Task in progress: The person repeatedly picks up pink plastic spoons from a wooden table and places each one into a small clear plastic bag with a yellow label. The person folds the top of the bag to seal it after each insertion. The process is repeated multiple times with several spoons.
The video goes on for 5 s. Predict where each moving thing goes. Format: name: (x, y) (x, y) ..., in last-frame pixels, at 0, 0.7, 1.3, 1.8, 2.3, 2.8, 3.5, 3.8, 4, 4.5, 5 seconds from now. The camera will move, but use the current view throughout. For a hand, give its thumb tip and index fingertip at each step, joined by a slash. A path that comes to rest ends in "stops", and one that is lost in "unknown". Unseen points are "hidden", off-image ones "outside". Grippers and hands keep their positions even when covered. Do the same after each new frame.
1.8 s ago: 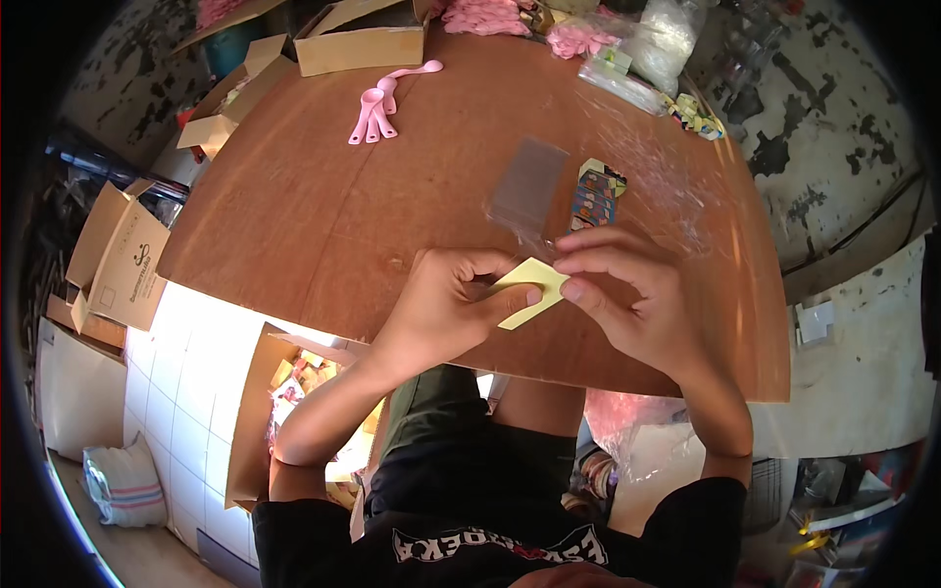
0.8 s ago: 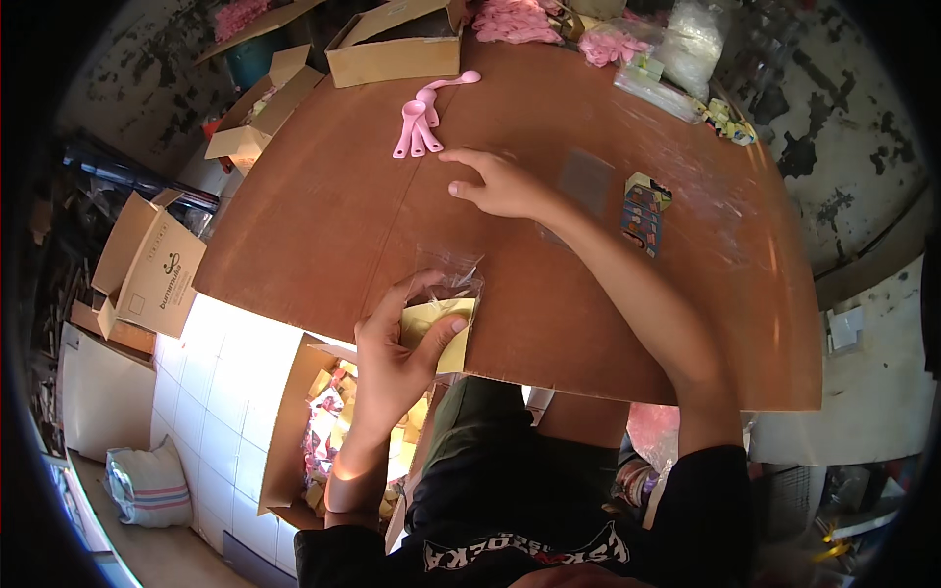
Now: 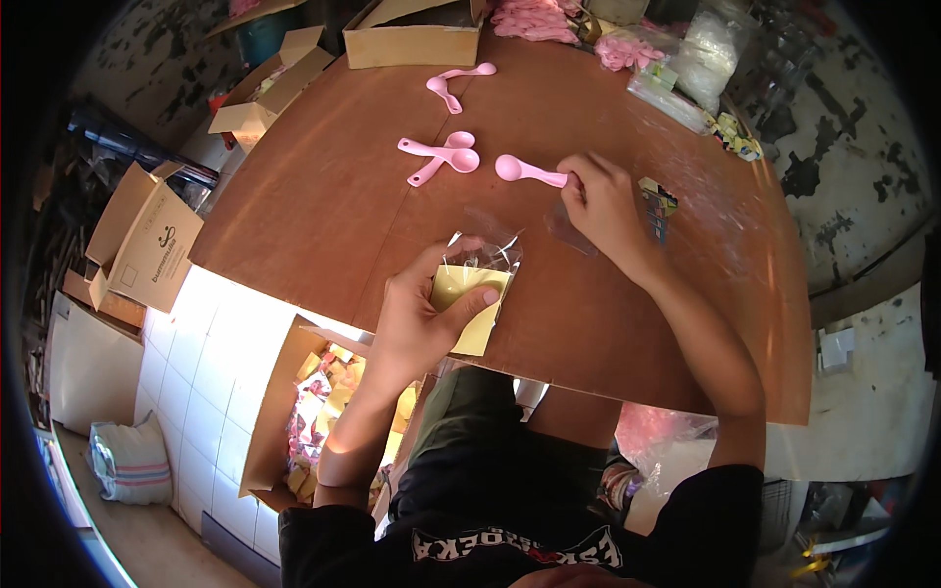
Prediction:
pink plastic spoon: (532, 172) (628, 253) (649, 250) (657, 232) (696, 265) (679, 321) (690, 239) (682, 245) (684, 248) (697, 259) (724, 245)
yellow-backed label card: (468, 307) (534, 324) (544, 338) (548, 333) (546, 314) (564, 315) (565, 317) (574, 316) (577, 315) (590, 318) (620, 295)
clear plastic bag: (473, 290) (540, 313) (551, 318) (558, 313) (558, 283) (575, 291) (575, 302) (582, 303) (588, 300) (609, 299) (640, 275)
left hand: (491, 293)/(478, 248) (560, 317)/(553, 261) (566, 317)/(560, 256) (566, 316)/(553, 220) (570, 286)/(550, 198) (586, 275)/(585, 203) (594, 282)/(602, 220) (616, 280)/(614, 215) (616, 280)/(614, 217) (629, 294)/(636, 227) (652, 272)/(657, 208)
right hand: (566, 178)/(569, 166) (651, 192)/(645, 174) (666, 193)/(663, 174) (677, 167)/(664, 148) (689, 176)/(669, 162) (636, 260)/(620, 255) (713, 208)/(706, 195) (702, 215)/(695, 202) (699, 217)/(695, 204) (700, 223)/(697, 211) (740, 209)/(739, 198)

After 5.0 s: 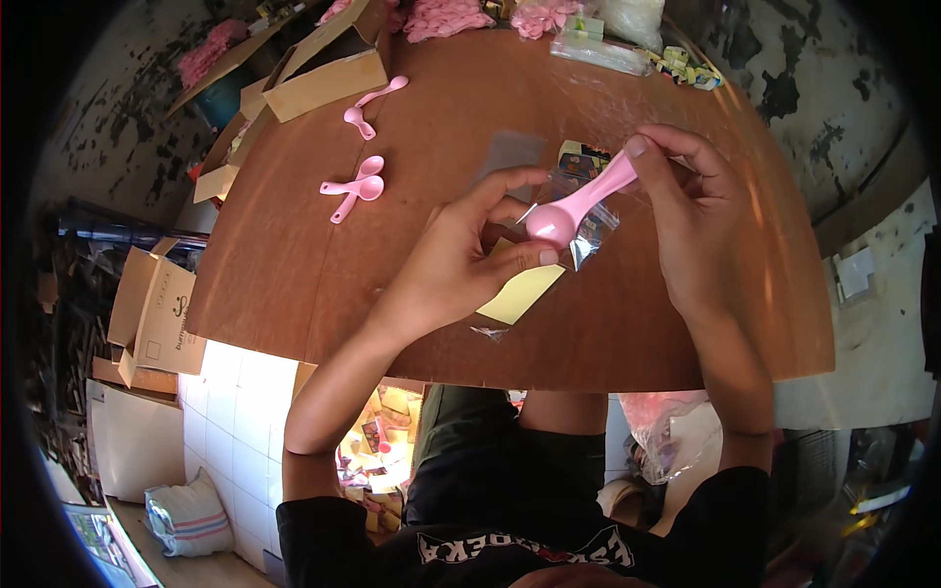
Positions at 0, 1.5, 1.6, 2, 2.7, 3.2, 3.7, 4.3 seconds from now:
pink plastic spoon: (579, 201) (499, 276) (499, 274) (497, 283) (443, 274) (526, 259) (519, 251) (503, 274)
yellow-backed label card: (519, 285) (471, 331) (470, 332) (461, 329) (443, 324) (517, 314) (510, 281) (504, 312)
clear plastic bag: (538, 257) (491, 280) (491, 279) (495, 294) (451, 278) (522, 284) (523, 245) (504, 289)
left hand: (552, 251)/(543, 177) (506, 265)/(500, 194) (504, 269)/(500, 198) (505, 293)/(509, 225) (445, 264)/(428, 207) (538, 264)/(515, 194) (538, 291)/(521, 212) (488, 280)/(492, 243)
right hand: (636, 143)/(636, 131) (522, 229)/(526, 210) (523, 229)/(526, 209) (536, 239)/(522, 224) (711, 162)/(705, 145) (538, 228)/(536, 200) (537, 198)/(537, 189) (534, 264)/(524, 249)

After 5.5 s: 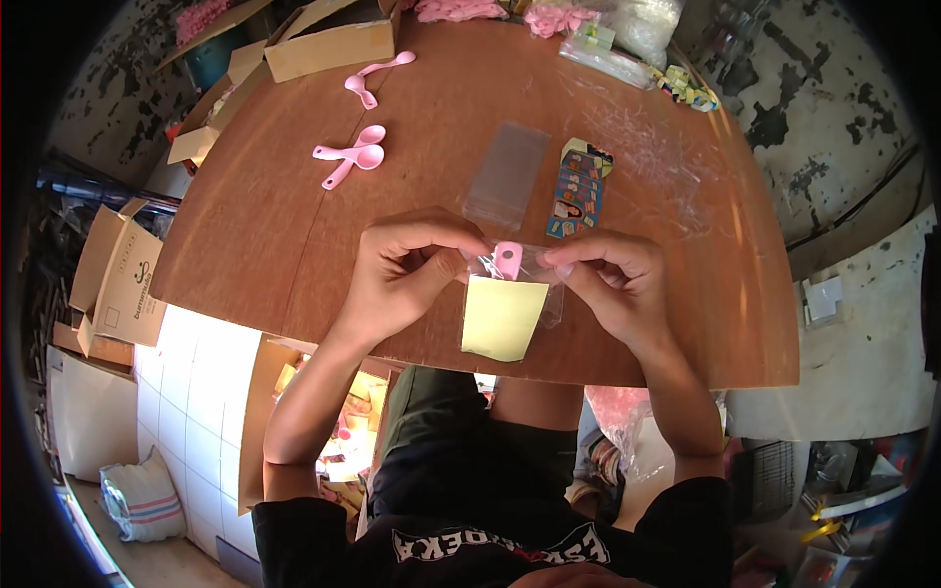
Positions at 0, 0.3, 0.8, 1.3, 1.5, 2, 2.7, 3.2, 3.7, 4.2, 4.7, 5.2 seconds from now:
pink plastic spoon: (506, 268) (501, 272) (400, 397) hidden hidden hidden hidden hidden hidden hidden hidden hidden
yellow-backed label card: (501, 318) (495, 324) (395, 424) hidden hidden hidden hidden hidden hidden hidden hidden hidden
clear plastic bag: (507, 300) (499, 305) (402, 414) hidden hidden hidden hidden hidden hidden hidden hidden hidden
clear plastic bag: hidden hidden hidden (501, 183) (502, 179) (492, 200) (453, 236) (490, 286) (494, 295) (514, 304) (458, 300) (407, 317)
yellow-backed label card: hidden hidden (574, 213) hidden hidden hidden (561, 360) (549, 242) (546, 256) (516, 307) (447, 325) (397, 361)
left hand: (462, 252)/(485, 249) (465, 264)/(478, 250) (378, 421)/(392, 384) (433, 452)/(441, 418) (470, 328)/(476, 288) (482, 224)/(470, 166) (445, 203)/(445, 180) (504, 283)/(511, 249) (511, 286)/(510, 229) (524, 287)/(531, 252) (482, 330)/(469, 255) (427, 347)/(399, 288)
right hand: (565, 266)/(550, 257) (551, 286)/(545, 263) (536, 328)/(529, 294) (510, 204)/(510, 202) (512, 197)/(509, 198) (516, 227)/(520, 223) (585, 398)/(582, 378) (605, 238)/(612, 210) (601, 247)/(608, 227) (546, 307)/(535, 283) (504, 279)/(485, 267) (361, 166)/(357, 153)

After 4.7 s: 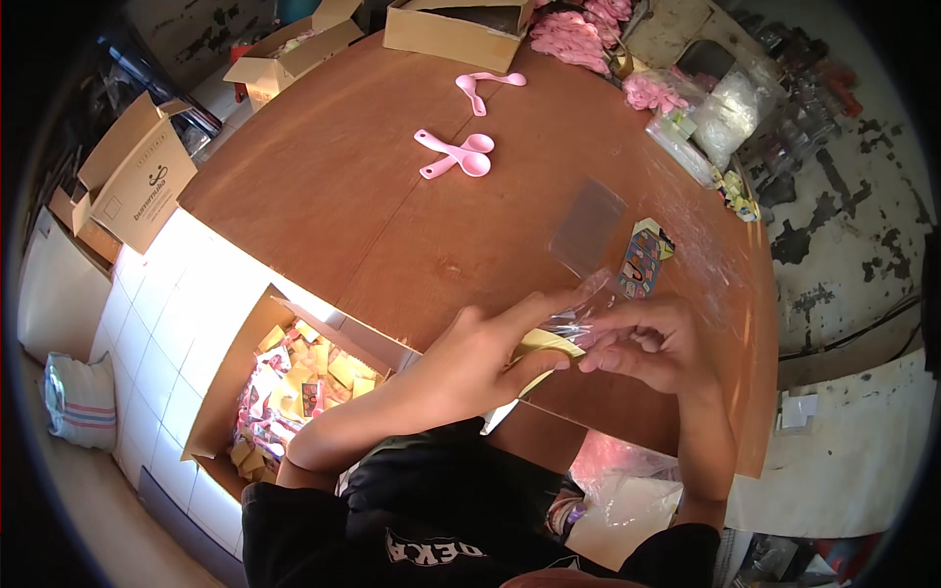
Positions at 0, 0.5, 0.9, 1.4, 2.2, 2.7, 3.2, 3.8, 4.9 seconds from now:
pink plastic spoon: (453, 151) (448, 148) (594, 196) (671, 299) (606, 367) (606, 408) (579, 386) (678, 370) (596, 319)
clear plastic bag: (556, 335) (488, 333) (485, 321) (578, 364) (588, 381) (602, 399) (567, 377) (675, 370) (588, 322)
yellow-backed label card: (541, 354) (472, 372) (470, 361) (566, 389) (576, 414) (578, 430) (558, 431) (666, 384) (578, 354)
left hand: (571, 367)/(581, 300) (498, 367)/(491, 304) (496, 360)/(490, 293) (583, 386)/(594, 322) (590, 356)/(599, 320) (573, 396)/(599, 367) (550, 375)/(557, 320) (613, 395)/(606, 303) (594, 283)/(589, 249)
right hand: (601, 330)/(587, 313) (462, 167)/(462, 153) (598, 213)/(597, 164) (663, 303)/(664, 279) (618, 337)/(626, 325) (638, 370)/(644, 360) (718, 300)/(719, 301) (722, 346)/(733, 334) (618, 317)/(608, 309)

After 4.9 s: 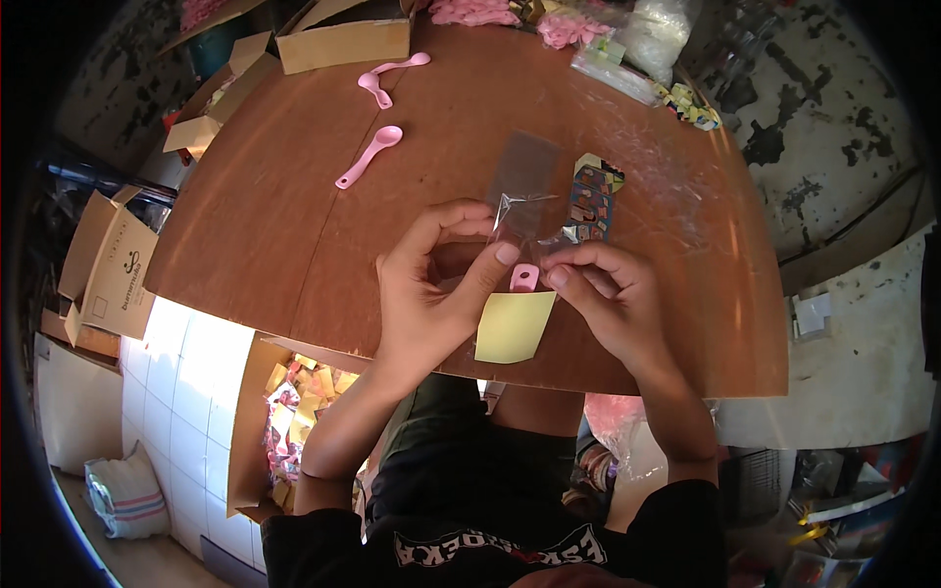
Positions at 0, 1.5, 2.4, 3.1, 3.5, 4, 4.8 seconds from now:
clear plastic bag: (519, 287) (524, 289) (524, 272) (519, 293) (513, 310) (502, 310) hidden
left hand: (508, 245)/(495, 211) (530, 236)/(505, 176) (527, 277)/(520, 231) (485, 258)/(494, 243) (475, 274)/(491, 262) (481, 293)/(482, 260) (451, 453)/(467, 414)
right hand: (554, 272)/(544, 266) (568, 236)/(557, 236) (559, 258)/(546, 230) (555, 261)/(548, 246) (556, 277)/(546, 274) (539, 295)/(536, 273) (531, 216)/(534, 215)

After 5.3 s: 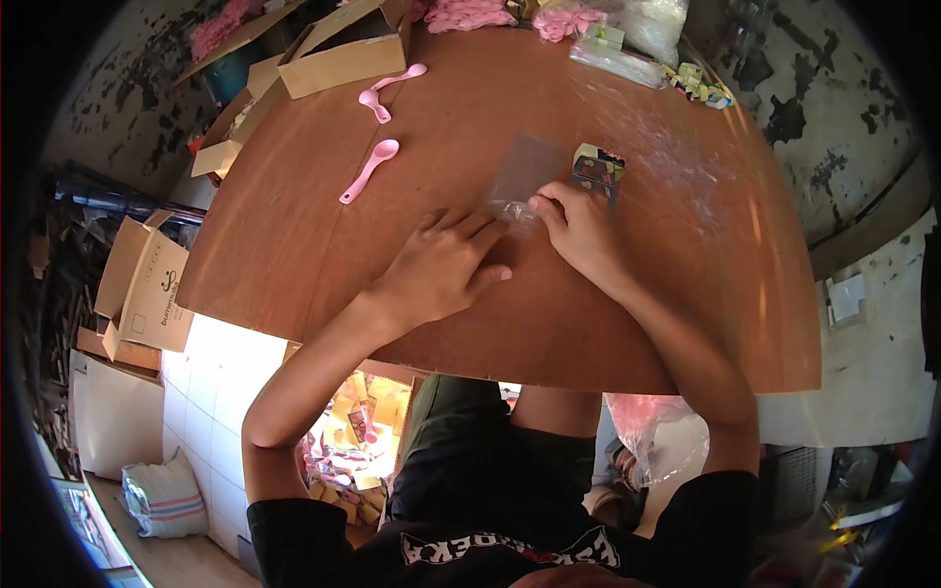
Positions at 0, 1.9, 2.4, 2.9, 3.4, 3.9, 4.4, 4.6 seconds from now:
clear plastic bag: (518, 194) (502, 310) (505, 318) (509, 326) (513, 300) (482, 274) (396, 303) (382, 304)
yellow-backed label card: (594, 181) (559, 256) (560, 263) (559, 261) (512, 311) (477, 300) (393, 334) (383, 336)
left hand: (501, 273)/(501, 227) (509, 302)/(519, 279) (511, 303)/(520, 259) (519, 308)/(526, 246) (531, 303)/(535, 251) (495, 310)/(479, 241) (407, 314)/(384, 259) (399, 314)/(375, 259)
right hand: (537, 202)/(541, 204) (616, 246)/(619, 225) (609, 249)/(610, 229) (606, 250)/(605, 228) (543, 309)/(532, 287) (515, 292)/(497, 267) (380, 169)/(357, 166) (390, 168)/(364, 161)

